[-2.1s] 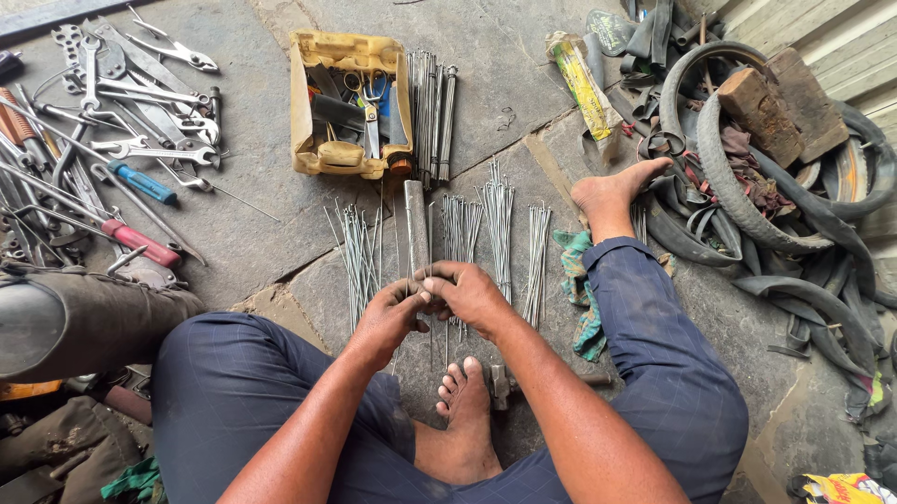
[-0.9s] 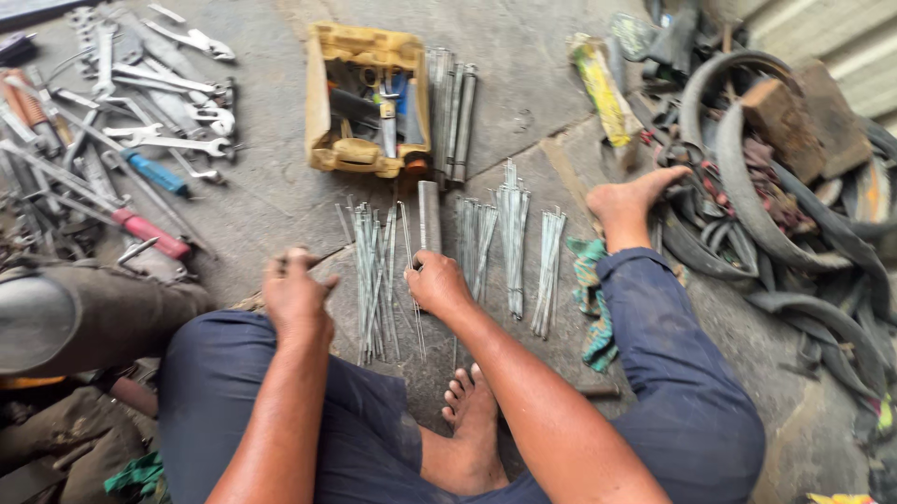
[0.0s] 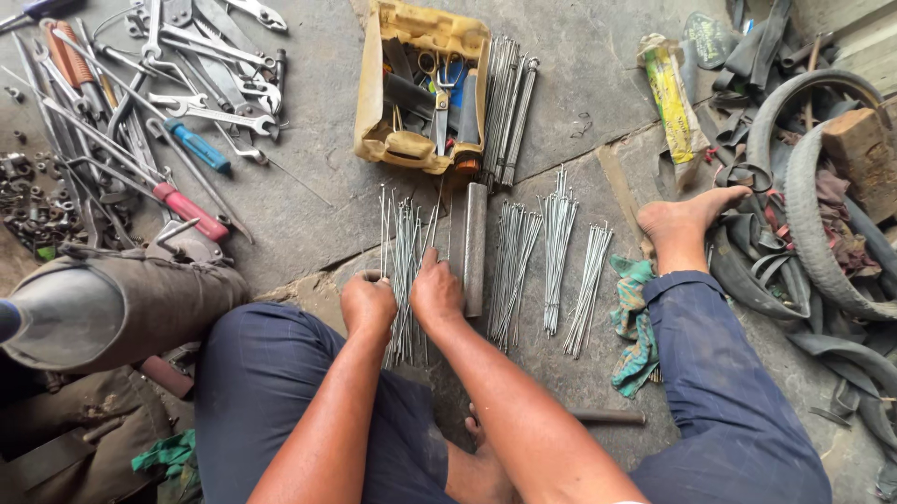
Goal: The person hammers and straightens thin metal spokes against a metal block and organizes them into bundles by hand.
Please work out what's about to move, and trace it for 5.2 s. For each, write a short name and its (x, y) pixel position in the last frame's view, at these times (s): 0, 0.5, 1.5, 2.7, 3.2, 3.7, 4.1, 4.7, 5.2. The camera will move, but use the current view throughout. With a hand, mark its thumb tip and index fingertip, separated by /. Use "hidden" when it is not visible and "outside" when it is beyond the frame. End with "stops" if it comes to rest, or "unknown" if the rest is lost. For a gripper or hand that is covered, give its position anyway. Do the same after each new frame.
metal hammer: (589, 417) (589, 417) (589, 417) (573, 420) (553, 350) (528, 279) (513, 272) (506, 287) (509, 292)
thin metal spoke: (383, 245) (379, 251) (501, 311) (476, 308) (473, 288) (476, 278) stops
left hand: (384, 279)/(381, 277) (386, 295)/(387, 283) (456, 311)/(484, 285) (478, 346)/(478, 345) (477, 341)/(476, 340) stops
right hand: (427, 272)/(434, 258) (422, 315)/(440, 287) (533, 322)/(531, 317) (556, 423)/(556, 405) (537, 353)/(535, 346) (509, 276)/(512, 277) (502, 276)/(505, 277) (495, 285)/(500, 282) (499, 297)/(502, 293)

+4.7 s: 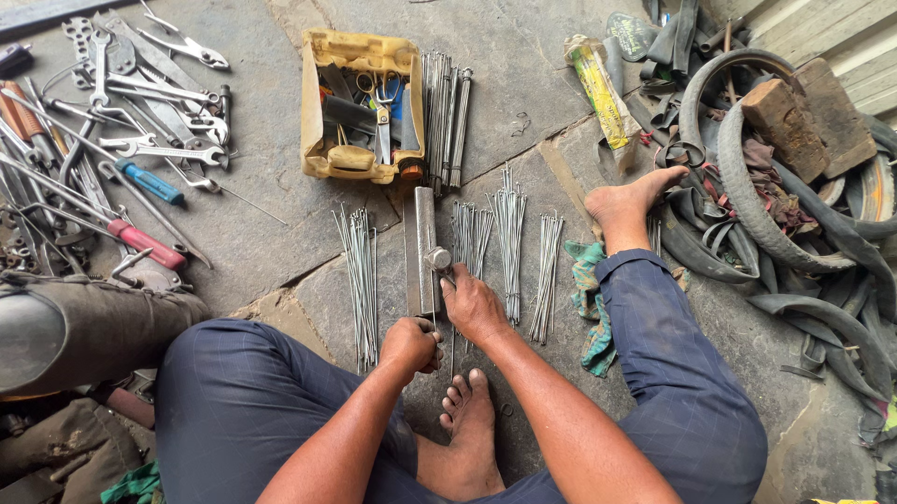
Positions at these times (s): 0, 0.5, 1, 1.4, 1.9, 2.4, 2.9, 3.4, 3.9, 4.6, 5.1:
metal hammer: (447, 274) (451, 279) (447, 258) (446, 251) (449, 278) (443, 263) (506, 352) (510, 355) (448, 293) (455, 276) (528, 403)
thin metal spoke: (430, 277) (429, 274) (430, 274) (431, 274) (430, 273) (428, 273) (435, 272) (430, 273) (429, 269) (429, 270) (449, 313)
left hand: (438, 334)/(440, 333) (437, 330)/(441, 334) (438, 332)/(442, 333) (439, 335)/(439, 336) (439, 334)/(440, 335) (438, 332)/(440, 337) (441, 329)/(442, 336) (437, 325)/(438, 331) (436, 321)/(438, 326) (435, 323)/(439, 328) (452, 310)/(452, 309)
right hand: (445, 277)/(452, 275) (450, 288)/(455, 285) (446, 266)/(457, 257) (444, 260)/(454, 254) (448, 288)/(457, 277) (444, 273)/(456, 265) (483, 313)/(490, 322) (490, 319)/(494, 323) (449, 303)/(458, 293) (456, 290)/(465, 284) (510, 364)/(511, 377)

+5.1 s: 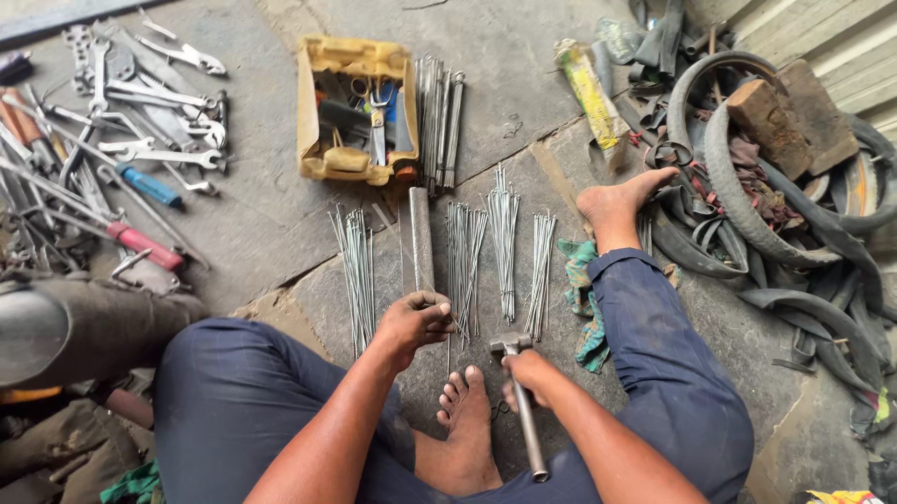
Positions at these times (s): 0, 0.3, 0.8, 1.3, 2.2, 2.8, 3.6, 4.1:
metal hammer: (521, 396) (509, 414) (509, 414) (509, 414) (502, 359) (464, 258) (447, 238) (441, 249)
thin metal spoke: (442, 308) (459, 316) (505, 343) (463, 317) (424, 278) (424, 277) (423, 278) (422, 287)
left hand: (444, 305)/(445, 304) (454, 306)/(454, 307) (459, 318)/(460, 332) (453, 362)/(452, 368) (429, 321)/(428, 327) (429, 325)/(429, 330) (424, 326)/(420, 325) (427, 327)/(423, 325)
right hand: (504, 360)/(506, 372) (482, 332)/(487, 312) (561, 306)/(547, 299) (483, 282)/(470, 269) (480, 341)/(485, 337) (465, 287)/(468, 259) (459, 276)/(462, 237) (456, 286)/(457, 248)

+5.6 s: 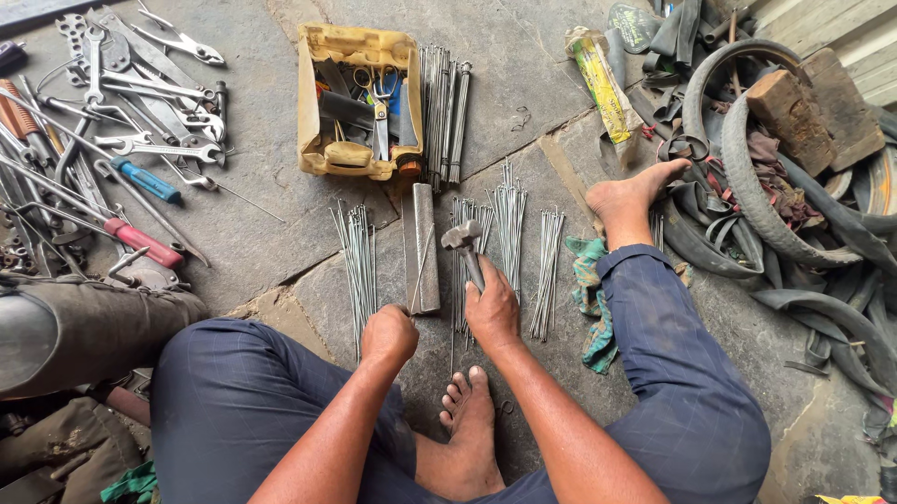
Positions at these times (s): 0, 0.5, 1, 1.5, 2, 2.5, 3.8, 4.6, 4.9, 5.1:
metal hammer: (469, 256) (466, 245) (456, 239) (458, 242) (453, 256) (454, 247) (475, 260) (462, 258) (447, 279) (455, 272)
left hand: (407, 322)/(409, 318) (398, 323)/(400, 321) (407, 322)/(409, 318) (403, 327)/(408, 319) (403, 328)/(405, 322) (404, 328)/(402, 325) (441, 338)/(433, 351) (434, 330)/(438, 333) stops
right hand: (470, 284)/(483, 255) (467, 272)/(479, 251) (461, 268)/(470, 245) (464, 272)/(473, 248) (463, 281)/(469, 254) (466, 279)/(472, 251) (473, 287)/(481, 269) (466, 284)/(473, 259) (460, 304)/(465, 275) (464, 304)/(469, 275)

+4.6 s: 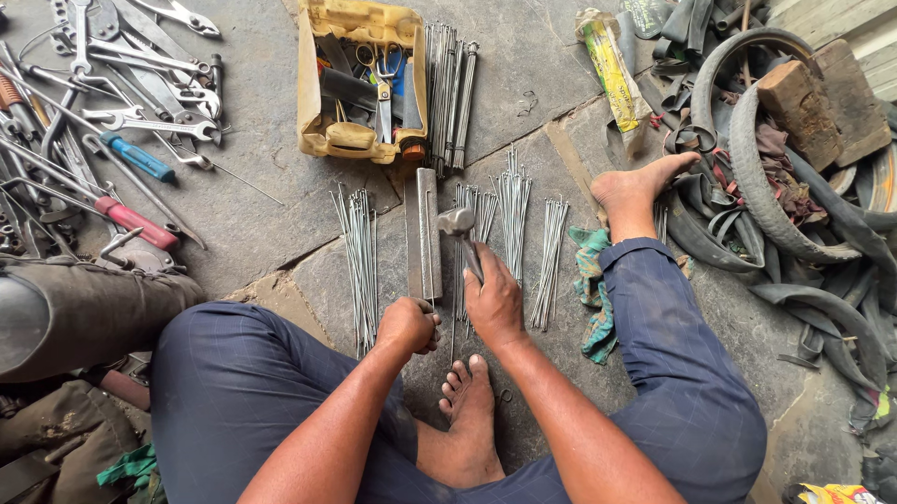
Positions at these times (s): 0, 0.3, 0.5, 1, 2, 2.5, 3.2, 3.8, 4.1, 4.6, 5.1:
metal hammer: (465, 244) (448, 265) (457, 258) (456, 225) (454, 213) (459, 211) (468, 222) (455, 234) (451, 242) (456, 257) (479, 258)
right hand: (469, 271)/(476, 245) (462, 290)/(467, 261) (466, 291)/(471, 262) (467, 251)/(472, 223) (463, 244)/(473, 215) (461, 241)/(473, 212) (467, 252)/(476, 233) (459, 265)/(468, 240) (459, 269)/(468, 240) (463, 288)/(469, 260) (479, 287)/(490, 261)

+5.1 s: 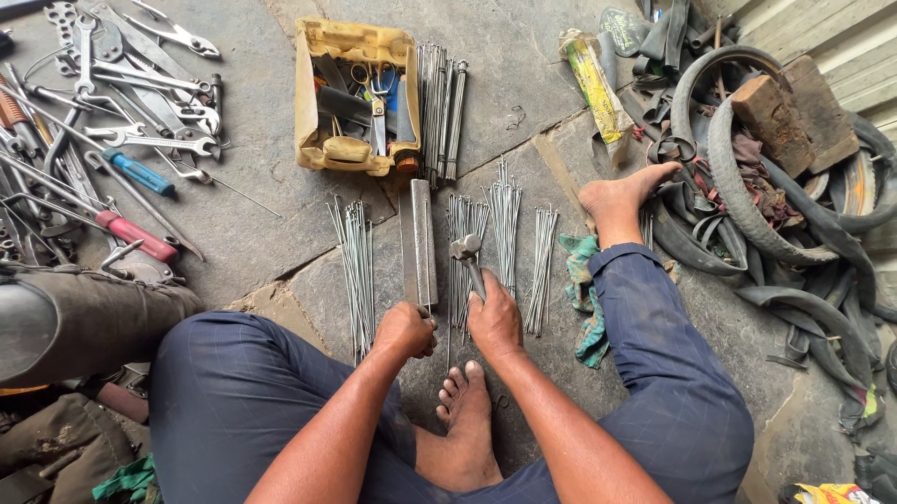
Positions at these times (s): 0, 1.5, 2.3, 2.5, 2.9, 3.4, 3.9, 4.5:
metal hammer: (472, 267) (473, 269) (469, 259) (463, 240) (440, 213) (436, 224) (447, 240) (447, 237)
right hand: (473, 295)/(483, 270) (469, 294)/(479, 275) (467, 289)/(478, 269) (462, 267)/(470, 249) (449, 240)/(454, 211) (449, 250)/(452, 223) (454, 267)/(460, 240) (453, 265)/(459, 236)

